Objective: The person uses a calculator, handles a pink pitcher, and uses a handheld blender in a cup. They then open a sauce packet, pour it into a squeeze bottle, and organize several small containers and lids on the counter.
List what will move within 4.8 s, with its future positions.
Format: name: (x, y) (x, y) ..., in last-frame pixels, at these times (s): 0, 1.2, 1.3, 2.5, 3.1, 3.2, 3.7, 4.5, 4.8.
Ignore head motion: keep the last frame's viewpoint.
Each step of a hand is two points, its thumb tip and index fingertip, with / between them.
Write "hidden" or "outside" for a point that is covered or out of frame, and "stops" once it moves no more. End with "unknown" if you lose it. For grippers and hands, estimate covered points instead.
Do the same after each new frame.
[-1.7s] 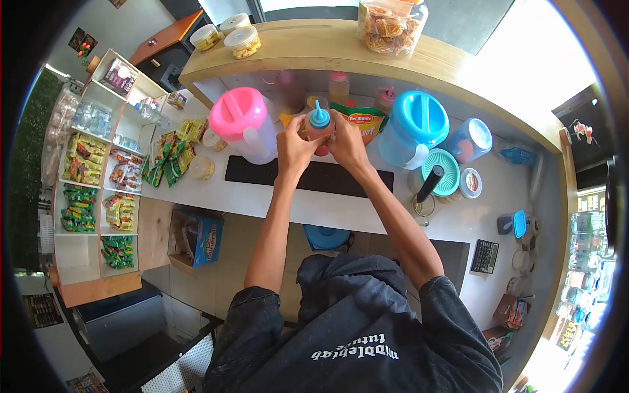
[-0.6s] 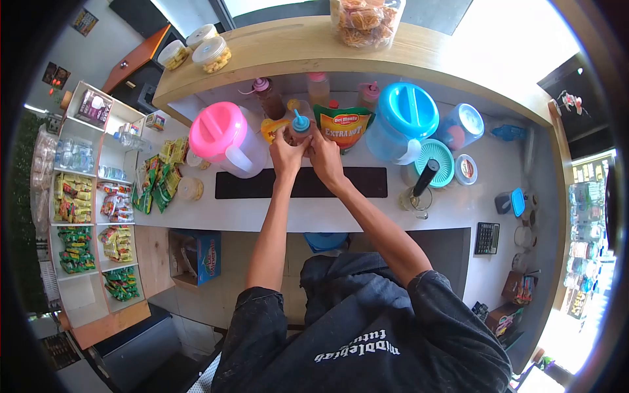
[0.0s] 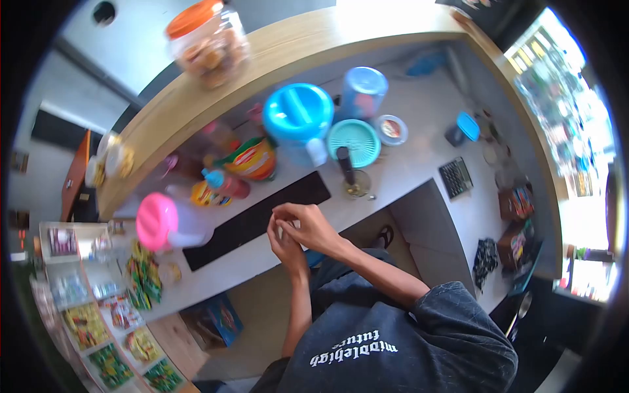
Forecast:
square container with blue lid: (464, 129) (465, 127) (464, 128) (413, 165) (390, 178) (389, 177) (381, 177) stops
left hand: (286, 220)/(275, 213) (460, 123)/(448, 119) (461, 124)/(452, 123) (412, 175)/(402, 174) (386, 191)/(384, 191) (385, 191)/(384, 191) (380, 193)/(384, 194) (467, 176)/(466, 178) (488, 165)/(483, 160)
right hand: (283, 222)/(277, 210) (477, 134)/(475, 136) (471, 134)/(469, 136) (426, 166)/(421, 158) (405, 177)/(400, 169) (404, 177)/(399, 169) (398, 176)/(394, 170) (476, 168)/(475, 167) (496, 174)/(509, 169)

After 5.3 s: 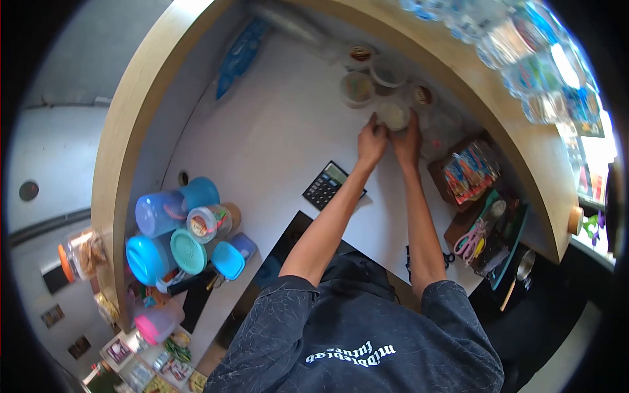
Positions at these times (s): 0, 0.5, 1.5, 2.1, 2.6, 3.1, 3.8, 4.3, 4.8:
round clear tub with cream-colored contents: (392, 114) (323, 124) (234, 197) (239, 197) stops
round clear tub with pink scoop: (434, 143) (434, 143) (434, 143) (434, 143) (434, 143) (429, 139) (340, 127) (231, 192) (224, 197)
left hand: (385, 124)/(373, 114) (321, 141)/(302, 133) (240, 212)/(233, 206) (271, 207)/(262, 201) (398, 155)/(392, 142) (425, 136)/(419, 124) (334, 142)/(317, 130) (238, 210)/(227, 206) (237, 219)/(230, 212)
right hand: (386, 126)/(410, 108) (321, 142)/(338, 111) (239, 213)/(229, 183) (259, 203)/(262, 169) (400, 157)/(429, 157) (413, 151)/(439, 150) (339, 151)/(357, 120) (244, 206)/(233, 173) (235, 213)/(222, 181)

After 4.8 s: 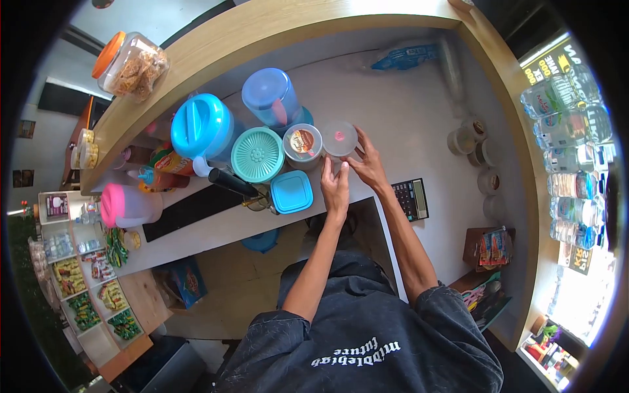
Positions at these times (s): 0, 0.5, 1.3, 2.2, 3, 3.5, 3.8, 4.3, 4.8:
round clear tub with dark contents: (489, 151) (489, 151) (489, 151) (485, 149) (342, 181) (328, 185) (326, 181) stops
left hand: (345, 163)/(329, 154) (362, 176)/(355, 164) (478, 165)/(474, 156) (484, 156)/(478, 138) (345, 197)/(327, 187) (334, 204)/(317, 193) (333, 201)/(319, 194) (367, 198)/(363, 191) (470, 183)/(463, 173)
right hand: (342, 158)/(353, 125) (355, 162)/(375, 137) (476, 179)/(492, 182) (479, 158)/(497, 154) (346, 198)/(356, 170) (330, 202)/(343, 172) (327, 200)/(340, 169) (363, 192)/(377, 171) (469, 183)/(483, 182)

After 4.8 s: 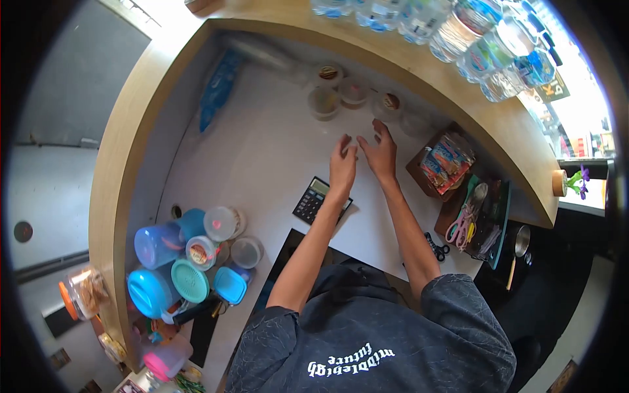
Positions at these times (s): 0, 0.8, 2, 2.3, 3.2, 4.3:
round clear tub with green scoop: (323, 102) (325, 105) (240, 246) (244, 256) stops
left hand: (352, 143)/(343, 135) (319, 111)/(308, 107) (244, 269)/(229, 261) (249, 276)/(235, 272) (265, 271)/(261, 259) (343, 94)/(333, 89)
right hand: (358, 137)/(373, 120) (326, 120)/(342, 99) (247, 260)/(238, 233) (250, 267)/(241, 244) (254, 259)/(249, 238) (347, 106)/(371, 88)

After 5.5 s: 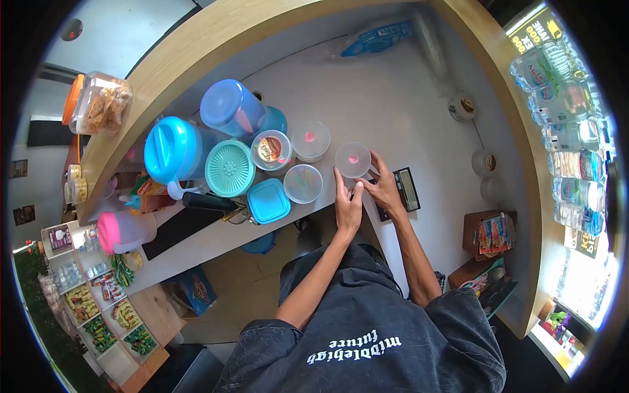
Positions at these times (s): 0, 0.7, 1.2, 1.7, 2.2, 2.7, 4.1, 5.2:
round clear tub with pink scoop: (353, 160) (338, 175) stops
clear jar with Toni's label lid: (485, 163) (485, 163) (485, 163) (485, 163) (485, 163) (481, 158) (262, 140) (263, 143)
left hand: (360, 183)/(335, 168) (345, 193)/(328, 184) (388, 203)/(377, 189) (473, 173)/(466, 163) (484, 161)/(479, 150) (479, 159)/(476, 144) (255, 162)/(241, 151) (436, 148)/(436, 135)
right hand: (358, 178)/(369, 150) (340, 193)/(355, 162) (381, 187)/(400, 166) (468, 185)/(486, 185) (476, 168)/(497, 176) (475, 165)/(495, 166) (265, 166)/(273, 123) (427, 153)/(445, 141)

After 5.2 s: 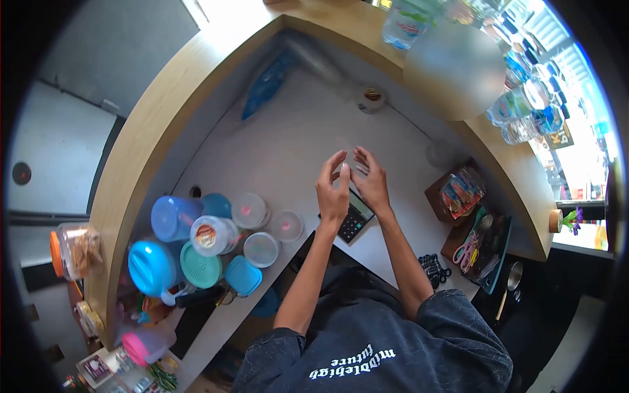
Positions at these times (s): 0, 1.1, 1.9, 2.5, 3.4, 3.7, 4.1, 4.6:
clear jar with Toni's label lid: (371, 98) (372, 103) (260, 180) (241, 206) stops
left hand: (345, 165)/(343, 152) (361, 110)/(355, 101) (268, 214)/(247, 202) (256, 230)/(235, 225) (282, 217)/(273, 207) (356, 174)/(355, 166) (420, 152)/(416, 146) (433, 148)/(432, 148)
right hand: (346, 169)/(358, 147) (371, 115)/(383, 97) (271, 203)/(265, 162) (252, 226)/(240, 188) (268, 207)/(265, 175) (359, 164)/(372, 149) (419, 156)/(442, 162) (435, 151)/(458, 156)

